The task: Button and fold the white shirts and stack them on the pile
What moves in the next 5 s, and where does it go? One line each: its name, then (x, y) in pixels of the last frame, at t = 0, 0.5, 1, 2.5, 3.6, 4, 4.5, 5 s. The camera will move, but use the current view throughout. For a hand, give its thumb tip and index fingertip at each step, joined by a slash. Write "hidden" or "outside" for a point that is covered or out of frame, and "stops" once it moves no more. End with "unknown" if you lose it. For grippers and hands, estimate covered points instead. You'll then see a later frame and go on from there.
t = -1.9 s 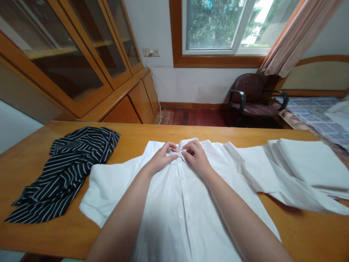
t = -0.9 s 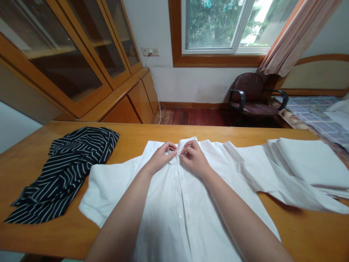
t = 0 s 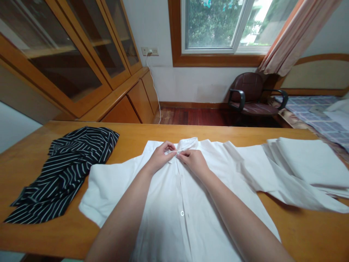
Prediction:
right hand: (178, 155)/(178, 161) (177, 152)/(177, 159) (177, 152)/(177, 157) (177, 154)/(176, 158) (177, 154)/(176, 155) (182, 151)/(181, 148) (189, 153)/(185, 143) (192, 149)/(194, 139)

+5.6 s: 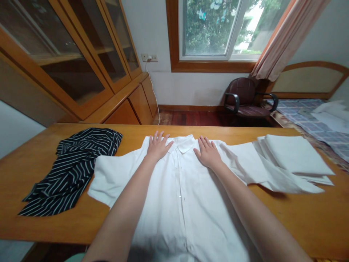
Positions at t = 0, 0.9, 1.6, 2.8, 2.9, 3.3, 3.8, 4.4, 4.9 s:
left hand: (172, 142)/(169, 136) (171, 152)/(173, 152) (171, 153)/(173, 153) (176, 165)/(173, 169) (176, 165)/(174, 169) (175, 165)/(176, 167) stops
right hand: (195, 149)/(199, 139) (198, 148)/(197, 143) (178, 169)/(181, 167) (182, 166)/(182, 169) (182, 166)/(182, 169) (183, 166)/(180, 168) stops

